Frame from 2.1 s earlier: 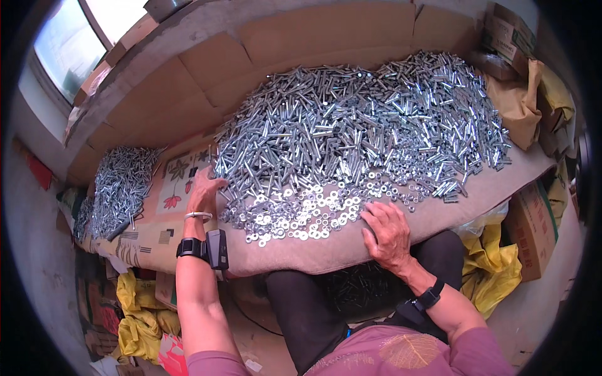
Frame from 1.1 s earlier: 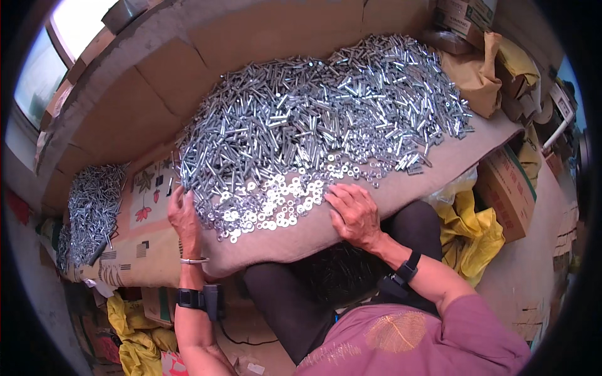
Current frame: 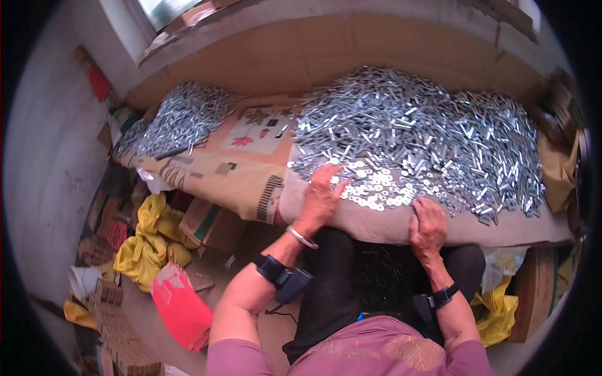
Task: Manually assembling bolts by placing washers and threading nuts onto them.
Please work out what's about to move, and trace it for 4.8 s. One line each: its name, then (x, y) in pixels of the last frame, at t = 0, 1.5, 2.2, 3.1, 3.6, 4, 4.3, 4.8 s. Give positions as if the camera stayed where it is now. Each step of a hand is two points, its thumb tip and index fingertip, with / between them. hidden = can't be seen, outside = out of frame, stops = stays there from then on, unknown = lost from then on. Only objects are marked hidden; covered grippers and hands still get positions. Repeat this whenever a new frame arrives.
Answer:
metal hand rake: (186, 148) (244, 136) (254, 138) (256, 111) (422, 136) (446, 178) (444, 187) (372, 103)
left hand: (346, 184)/(340, 169) (272, 134)/(273, 126) (235, 150)/(235, 139) (250, 136)/(245, 130) (402, 140)/(400, 152) (422, 179)/(425, 191) (424, 183)/(425, 194) (364, 97)/(367, 109)

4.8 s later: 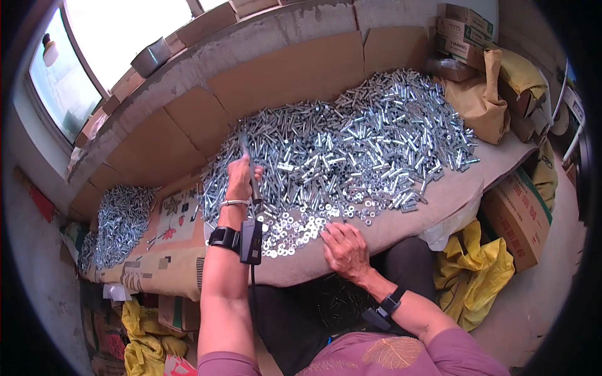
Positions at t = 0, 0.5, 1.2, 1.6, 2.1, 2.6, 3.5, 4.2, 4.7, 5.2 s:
metal hand rake: (248, 160) (260, 189) (266, 142) (269, 164) (227, 163) (228, 177) (300, 123) (297, 174) (273, 139) (260, 168)
left hand: (245, 153)/(253, 162) (256, 184)/(263, 193) (264, 141)/(268, 152) (263, 166)/(271, 177) (224, 167)/(237, 175) (223, 176)/(232, 187) (291, 125)/(295, 139) (287, 175)/(296, 191) (264, 141)/(273, 154) (257, 162)/(266, 175)

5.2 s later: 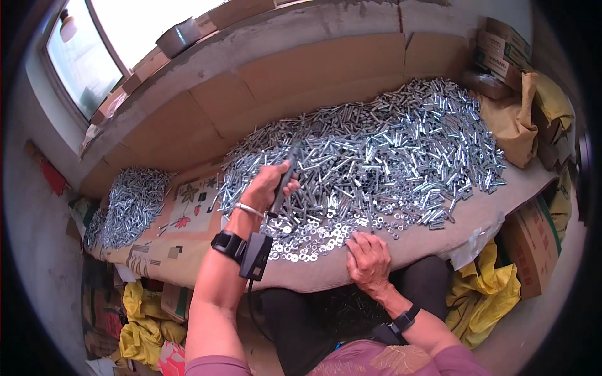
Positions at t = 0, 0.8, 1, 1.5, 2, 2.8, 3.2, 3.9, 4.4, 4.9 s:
metal hand rake: (289, 171) (244, 215) (244, 229) (155, 201) (170, 221) (166, 235) stops
metal anchor sleeve: hidden hidden hidden hidden hidden hidden hidden (310, 225) (322, 266) (320, 268)
left hand: (284, 162)/(292, 176) (237, 208)/(252, 217) (238, 222)/(253, 231) (157, 214)/(154, 214) (168, 243)/(162, 234) (290, 221)/(295, 216) (283, 221)/(290, 214) (302, 219)/(304, 216) (324, 273)/(317, 253) (321, 276)/(315, 255)
right hand: (351, 255)/(351, 242) (355, 254)/(354, 241) (354, 255)/(352, 242) (356, 256)/(354, 242) (360, 256)/(359, 242) (381, 275)/(378, 265) (370, 268)/(364, 261) (383, 238)/(380, 229) (356, 217)/(357, 215) (348, 209)/(347, 208)

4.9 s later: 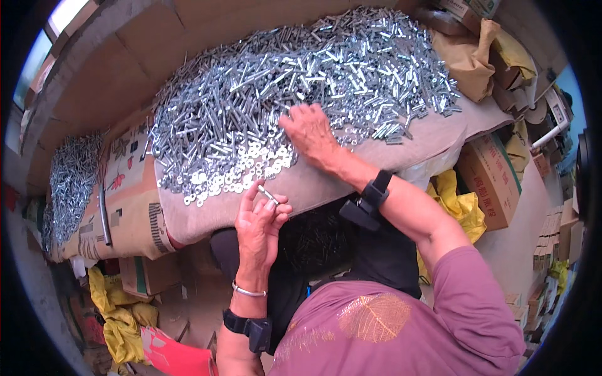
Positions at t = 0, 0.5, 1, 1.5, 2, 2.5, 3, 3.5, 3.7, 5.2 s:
metal anchor sleeve: (268, 196) (271, 184) (277, 196) (317, 218) (322, 221) (310, 220) (321, 217) (278, 233) (276, 238) (335, 208)
steel bolt: hidden hidden (305, 159) (342, 214) (339, 231) (333, 224) (326, 219) (275, 228) (273, 232) (336, 203)
left hand: (272, 204)/(260, 182) (272, 192)/(267, 182) (276, 203)/(277, 194) (309, 226)/(308, 213) (317, 227)/(308, 207) (309, 225)/(296, 200) (310, 212)/(317, 209) (270, 229)/(278, 222) (270, 234)/(277, 225) (332, 201)/(340, 204)
right hand: (290, 128)/(290, 127) (293, 115)/(293, 112) (314, 166)/(313, 162) (359, 216)/(355, 213) (351, 234)/(350, 228) (351, 228)/(347, 223) (330, 225)/(336, 215) (282, 204)/(280, 183) (268, 189)/(265, 171) (343, 192)/(341, 184)

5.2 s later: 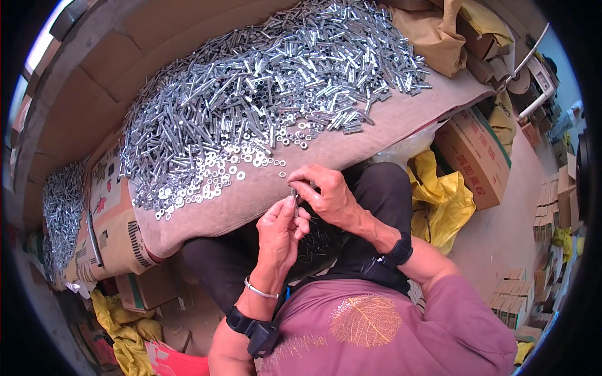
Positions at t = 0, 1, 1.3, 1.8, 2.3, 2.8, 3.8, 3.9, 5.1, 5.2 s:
metal anchor sleeve: (294, 206) (294, 191) (295, 198) (285, 198) (288, 189) (293, 203) hidden hidden hidden hidden
steel bolt: (294, 201) (295, 187) (296, 194) (285, 194) (288, 184) (293, 197) (293, 217) (292, 215) hidden hidden
flat washer: (294, 194) (295, 184) (292, 186) (287, 190) (287, 177) (294, 186) hidden hidden hidden hidden
small hex nut: hidden hidden hidden hidden hidden (293, 180) (295, 214) (293, 212) hidden hidden
metal anchor sleeve: hidden hidden hidden hidden hidden hidden hidden hidden (213, 189) (212, 209)
left hand: (289, 199)/(300, 201) (289, 193)/(301, 193) (292, 200)/(302, 200) (283, 198)/(290, 198) (282, 187)/(292, 188) (286, 198)/(296, 198) (290, 222)/(290, 215) (288, 221)/(287, 214) (207, 185)/(202, 176) (200, 201)/(195, 195)
right hand: (298, 189)/(296, 181) (301, 176)/(298, 175) (303, 187)/(302, 181) (303, 173)/(304, 167) (305, 144)/(307, 138) (298, 179)/(296, 176) (278, 186)/(271, 201) (280, 184)/(266, 199) (286, 178)/(279, 172) (280, 167)/(276, 160)

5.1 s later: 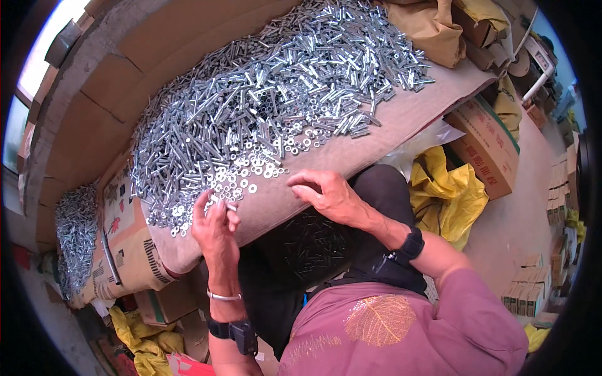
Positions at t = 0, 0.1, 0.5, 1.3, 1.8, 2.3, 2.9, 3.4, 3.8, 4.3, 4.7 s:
metal anchor sleeve: (226, 205) (226, 225) (233, 235) (291, 218) (264, 224) (249, 209) (283, 207) (289, 200) (293, 204) (285, 198) (285, 199)
steel bolt: hidden hidden hidden (291, 198) (262, 218) (246, 203) (282, 201) (288, 194) (292, 197) (285, 193) (285, 193)
left hand: (219, 202)/(213, 194) (213, 218)/(208, 213) (227, 239)/(224, 237) (286, 230)/(294, 224) (258, 226)/(268, 219) (241, 209)/(251, 201) (274, 203)/(287, 199) (278, 196)/(292, 193) (282, 203)/(296, 200) (276, 195)/(287, 191) (277, 199)/(288, 198)
right hand: (297, 189)/(290, 183) (290, 178)/(286, 172) (270, 160)/(273, 155) (294, 197)/(287, 182) (272, 198)/(262, 187) (257, 161)/(258, 157) (281, 177)/(282, 180) (291, 175)/(288, 176) (293, 183)/(286, 182) (288, 180)/(283, 175) (294, 182)/(283, 178)

